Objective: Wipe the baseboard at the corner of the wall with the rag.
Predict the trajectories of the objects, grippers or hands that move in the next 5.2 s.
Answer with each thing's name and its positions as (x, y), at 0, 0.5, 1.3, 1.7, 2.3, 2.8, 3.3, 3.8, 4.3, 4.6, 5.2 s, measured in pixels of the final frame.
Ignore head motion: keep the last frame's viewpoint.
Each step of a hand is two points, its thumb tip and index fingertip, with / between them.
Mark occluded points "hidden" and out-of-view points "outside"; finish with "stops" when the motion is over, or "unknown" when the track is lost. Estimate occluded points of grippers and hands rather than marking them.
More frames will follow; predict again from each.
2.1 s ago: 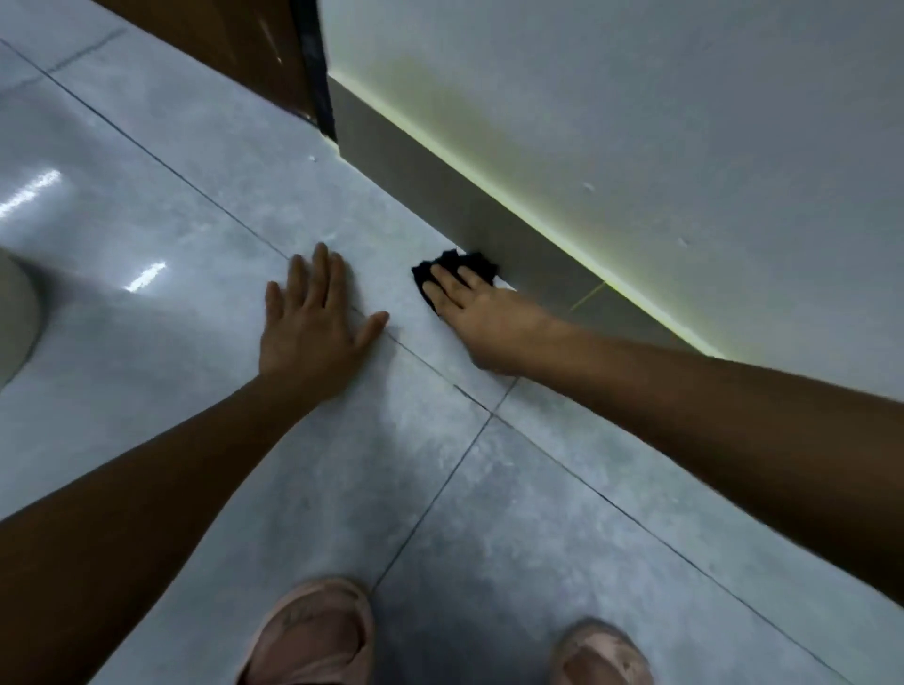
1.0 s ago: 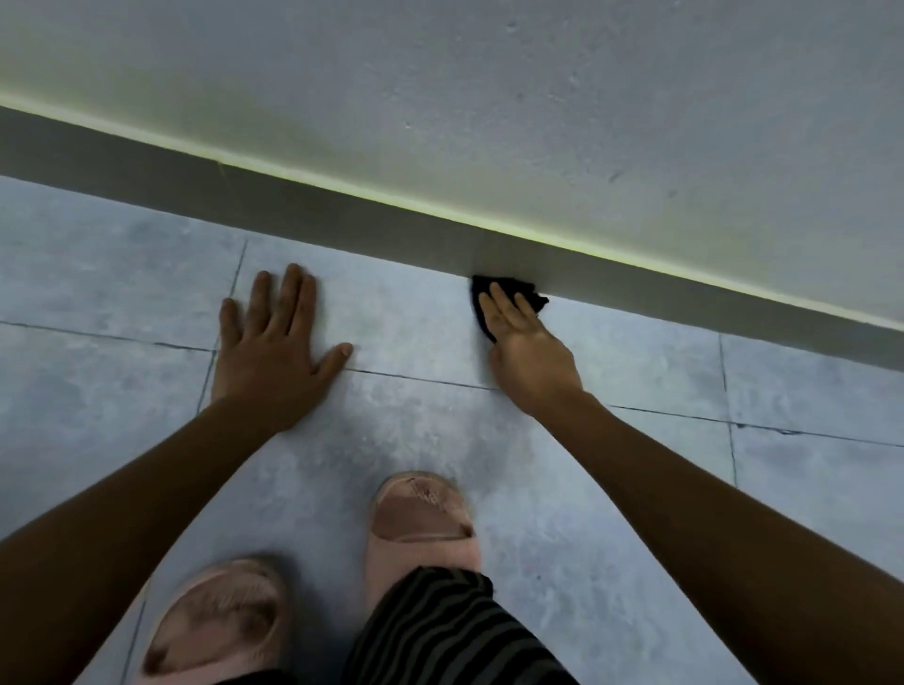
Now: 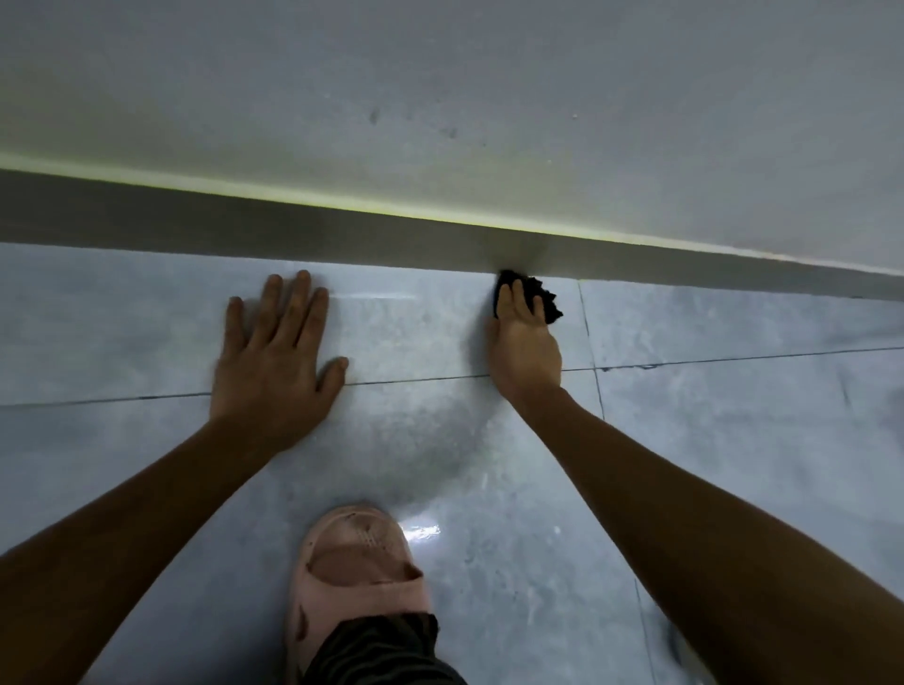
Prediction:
black rag: (527, 295) (587, 295) (572, 274) (587, 267) (335, 284) (511, 287) (249, 269) (195, 244) (289, 219) (24, 183) (298, 183)
left hand: (348, 356)/(317, 287) (385, 357)/(350, 295) (387, 355)/(352, 289) (380, 352)/(354, 281) (253, 364)/(210, 291) (146, 354)/(61, 278) (114, 347)/(27, 272) (125, 340)/(33, 267) outside outside (135, 317)/(51, 243)
right hand: (504, 323)/(508, 276) (579, 315)/(585, 286) (592, 274)/(588, 265) (610, 268)/(605, 258) (327, 335)/(303, 274) (488, 311)/(498, 270) (279, 331)/(225, 280) (248, 281)/(194, 267) (352, 243)/(293, 229) (103, 243)/(4, 235) (343, 226)/(267, 207)

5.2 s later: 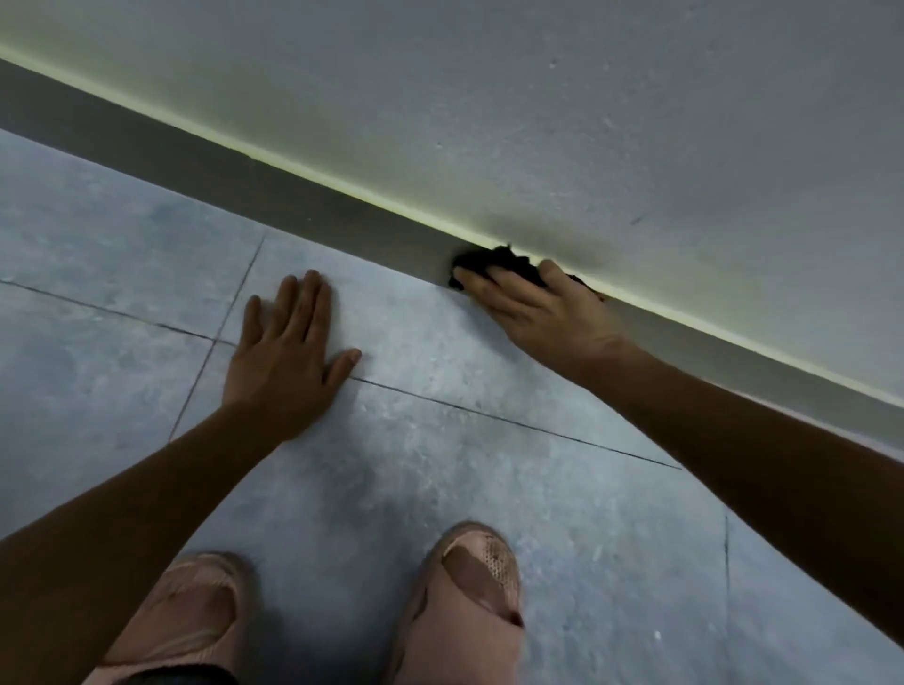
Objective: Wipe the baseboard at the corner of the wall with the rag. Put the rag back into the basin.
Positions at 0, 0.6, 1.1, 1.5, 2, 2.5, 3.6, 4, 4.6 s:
black rag: (503, 270) (522, 304) (325, 214) (104, 160) (123, 161) (64, 169) hidden hidden hidden
left hand: (356, 344)/(319, 274) (274, 320)/(213, 252) (178, 280)/(106, 209) (89, 283)/(9, 204) outside outside unknown
right hand: (525, 311)/(472, 282) (543, 324)/(506, 299) (365, 256)/(312, 227) (143, 213)/(83, 180) (172, 211)/(134, 186) (96, 222)/(47, 199) unknown

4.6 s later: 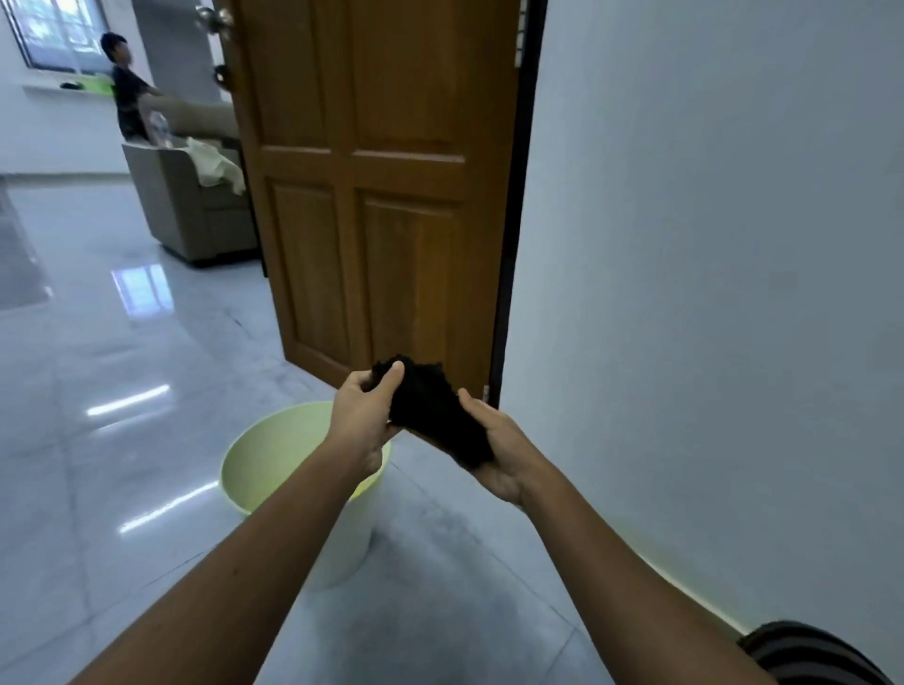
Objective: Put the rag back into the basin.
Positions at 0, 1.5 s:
black rag: (431, 408) (379, 472)
left hand: (399, 366)/(397, 375) (367, 446)/(364, 463)
right hand: (454, 393)/(435, 401) (406, 454)/(397, 467)

